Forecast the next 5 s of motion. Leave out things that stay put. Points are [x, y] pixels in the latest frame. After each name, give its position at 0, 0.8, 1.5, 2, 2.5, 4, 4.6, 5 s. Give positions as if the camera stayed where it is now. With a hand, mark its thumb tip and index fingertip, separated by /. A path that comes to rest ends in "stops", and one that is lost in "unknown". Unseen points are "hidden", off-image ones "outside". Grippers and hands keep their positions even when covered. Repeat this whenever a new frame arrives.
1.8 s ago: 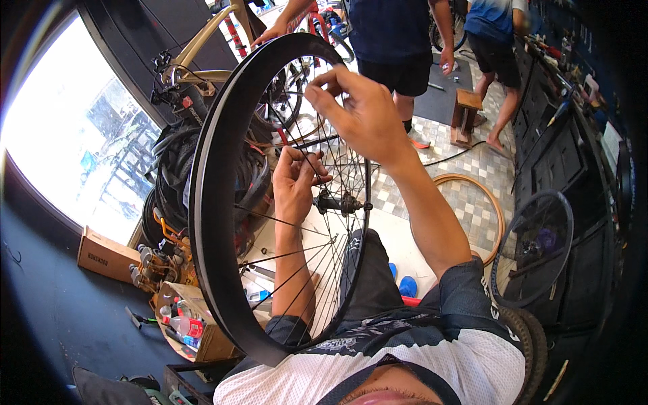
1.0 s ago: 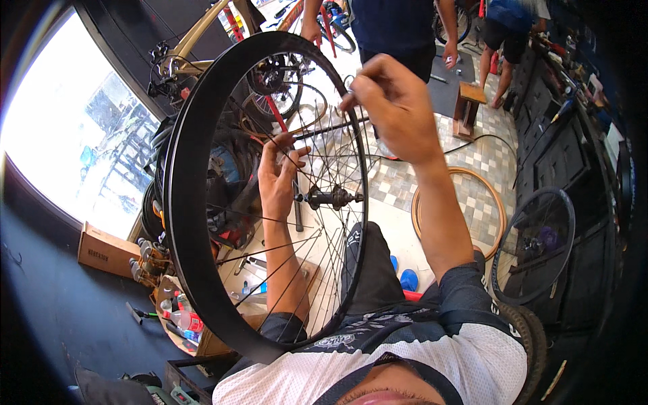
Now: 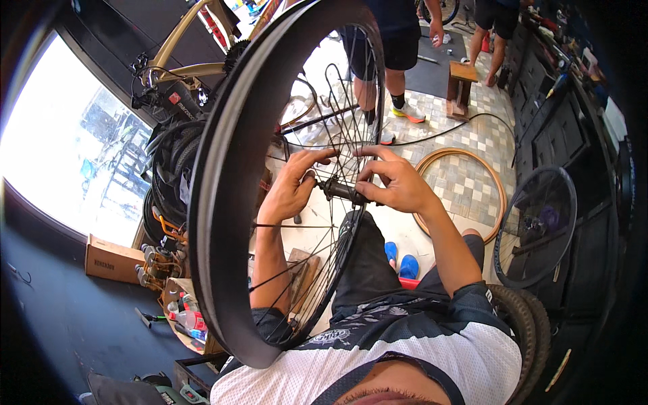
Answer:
black deep-rim bicycle wheel: [332, 188] [323, 182] [324, 183] [313, 185] [290, 186] [276, 188] [253, 200] [268, 192]
thin black wheel spoke: hidden hidden [344, 159] [333, 159] [345, 135] [265, 154] stops
left hand: [309, 178]/[330, 152] [287, 172]/[291, 166] [313, 172]/[320, 162] [211, 152]/[235, 101] [202, 147]/[227, 115] [220, 140]/[228, 105] [236, 132]/[235, 107] [241, 134]/[242, 105]
right hand: [360, 187]/[362, 182] [341, 185]/[345, 179] [336, 165]/[325, 155] [329, 163]/[318, 160] [343, 141]/[334, 136] [283, 163]/[276, 143] [283, 162]/[286, 153] [284, 155]/[283, 140]

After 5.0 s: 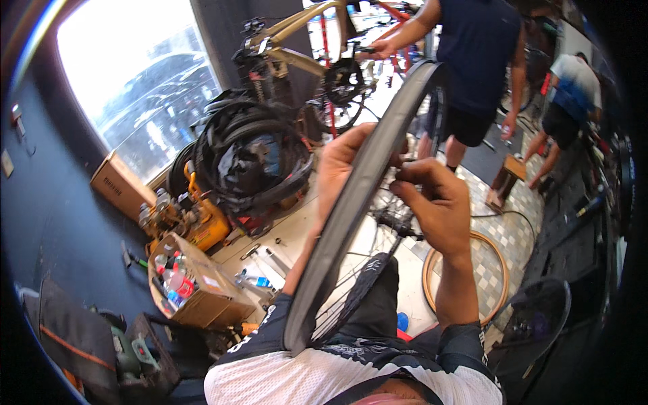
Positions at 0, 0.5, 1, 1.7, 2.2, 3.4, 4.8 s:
black deep-rim bicycle wheel: [381, 215] [385, 217] [373, 219] [383, 217] [396, 221] [390, 215] [382, 208]
thin black wheel spoke: [384, 181] [377, 178] [389, 176] [381, 182] [395, 153] [372, 168] [372, 168]
left hand: [388, 157]/[388, 132] [368, 152]/[367, 123] [388, 151]/[386, 133] [378, 152]/[376, 126] [330, 141]/[366, 123] [349, 117]/[363, 105] [349, 123]/[368, 116]
right hand: [393, 188]/[397, 177] [379, 189]/[386, 173] [386, 189]/[392, 178] [381, 190]/[387, 174] [399, 160]/[394, 149] [377, 186]/[374, 162] [377, 186]/[375, 167]

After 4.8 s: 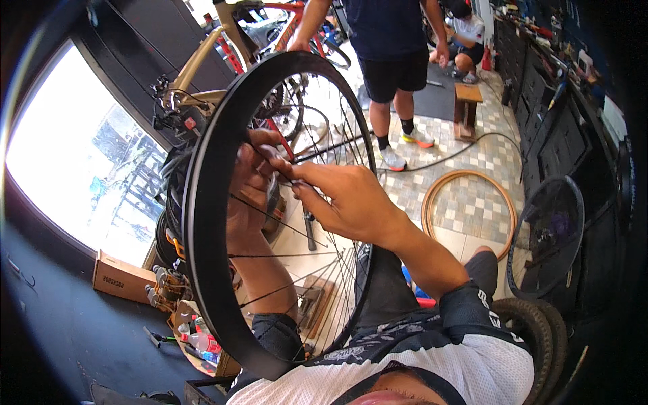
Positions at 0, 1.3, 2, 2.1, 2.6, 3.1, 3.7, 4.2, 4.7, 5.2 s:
black deep-rim bicycle wheel: [309, 211] [323, 208] [329, 219] [331, 217] [328, 213] [326, 217] [327, 220] [330, 218] stops
thin black wheel spoke: [283, 177] [288, 167] [289, 165] [292, 165] [298, 170] [298, 172] [292, 174] [284, 179] [309, 176] hidden
left hand: [236, 151]/[257, 132] [239, 147]/[259, 129] [247, 139]/[268, 117] [248, 139]/[269, 116] [255, 136]/[276, 115] [266, 136]/[279, 119] [253, 131]/[265, 126] [242, 143]/[253, 134] [213, 180]/[214, 160] [204, 181]/[209, 178]
right hand: [299, 190]/[290, 173] [297, 187]/[305, 177] [305, 183]/[306, 165] [307, 183]/[310, 165] [308, 187]/[312, 172] [309, 190]/[315, 176] [306, 194]/[311, 184] [299, 198]/[304, 190] [331, 187]/[337, 177] [358, 233]/[360, 205]

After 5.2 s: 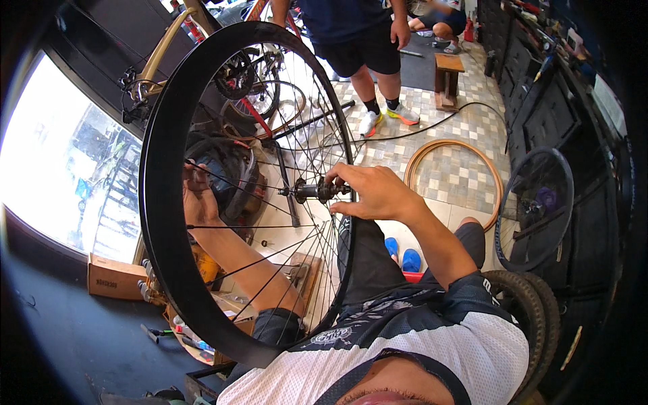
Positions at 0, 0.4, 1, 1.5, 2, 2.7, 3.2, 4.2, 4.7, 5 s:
black deep-rim bicycle wheel: [307, 191] [307, 190] [304, 195] [304, 195] [301, 196] [299, 202] [301, 202] [288, 197] [294, 194] [295, 194]
thin black wheel spoke: hidden hidden hidden hidden hidden hidden hidden [398, 157] [300, 177] [301, 176]
left hand: [173, 167]/[178, 164] [170, 210]/[175, 195] [208, 198]/[235, 196] [248, 224]/[268, 225] [269, 195]/[282, 202] [199, 179]/[214, 176] [191, 156]/[220, 97] [194, 128]/[211, 101] stops
right hand: [334, 209]/[334, 179] [334, 202]/[333, 183] [328, 205]/[327, 185] [331, 207]/[330, 187] [326, 220]/[326, 193] [340, 209]/[344, 200] [347, 208]/[351, 198] [477, 167]/[475, 161] [339, 202]/[335, 192] [332, 200]/[329, 190]

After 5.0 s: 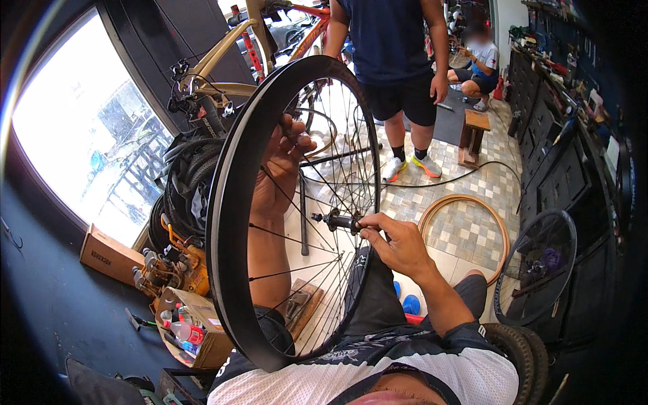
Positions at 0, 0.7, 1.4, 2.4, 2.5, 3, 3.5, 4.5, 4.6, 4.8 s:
thin black wheel spoke: [339, 206] [303, 185] [303, 185] [306, 176] [308, 182] [307, 182] [319, 190] [334, 196] stops
left hand: [256, 134]/[279, 118] [244, 136]/[263, 125] [244, 136]/[265, 126] [252, 135]/[273, 123] [260, 135]/[280, 122] [279, 135]/[292, 117] [300, 124]/[303, 104] [317, 120]/[317, 100] [320, 121]/[324, 99] [295, 134]/[324, 101]
right hand: [363, 232]/[362, 223] [345, 240]/[345, 227] [327, 227]/[329, 216] [320, 209]/[322, 198] [320, 210]/[321, 199] [327, 200]/[325, 188] [339, 192]/[337, 182] [348, 189]/[354, 181] [351, 187]/[352, 179] [351, 186]/[344, 179]

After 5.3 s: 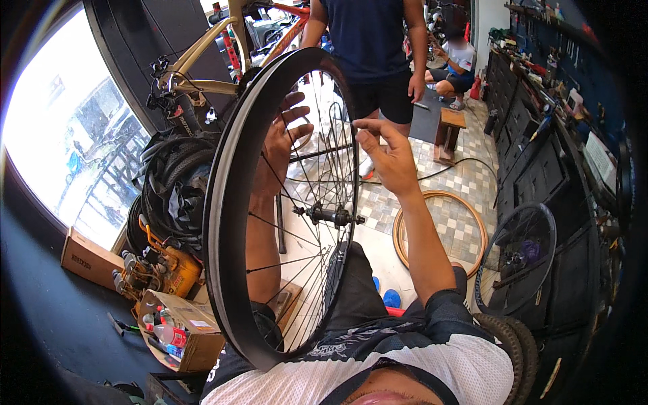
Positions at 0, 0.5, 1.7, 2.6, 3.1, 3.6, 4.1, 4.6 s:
black deep-rim bicycle wheel: [320, 214] [316, 213] [321, 201] [324, 194] [328, 196] [312, 195] [301, 195] [301, 196]
thin black wheel spoke: [332, 124] [311, 166] [317, 179] [313, 176] [313, 176] [305, 177] [294, 175] [293, 175]
left hand: [253, 113]/[288, 93] [249, 67]/[297, 71] [293, 137]/[291, 109] [288, 167]/[278, 134] [294, 166]/[288, 132] [279, 154]/[264, 137] [270, 148]/[250, 128] [269, 148]/[256, 129]
right hand: [355, 136]/[351, 129] [326, 166]/[323, 163] [333, 180]/[331, 173] [329, 191]/[328, 181] [329, 192]/[329, 182] [319, 193]/[319, 179] [304, 188]/[304, 176] [304, 188]/[307, 178]

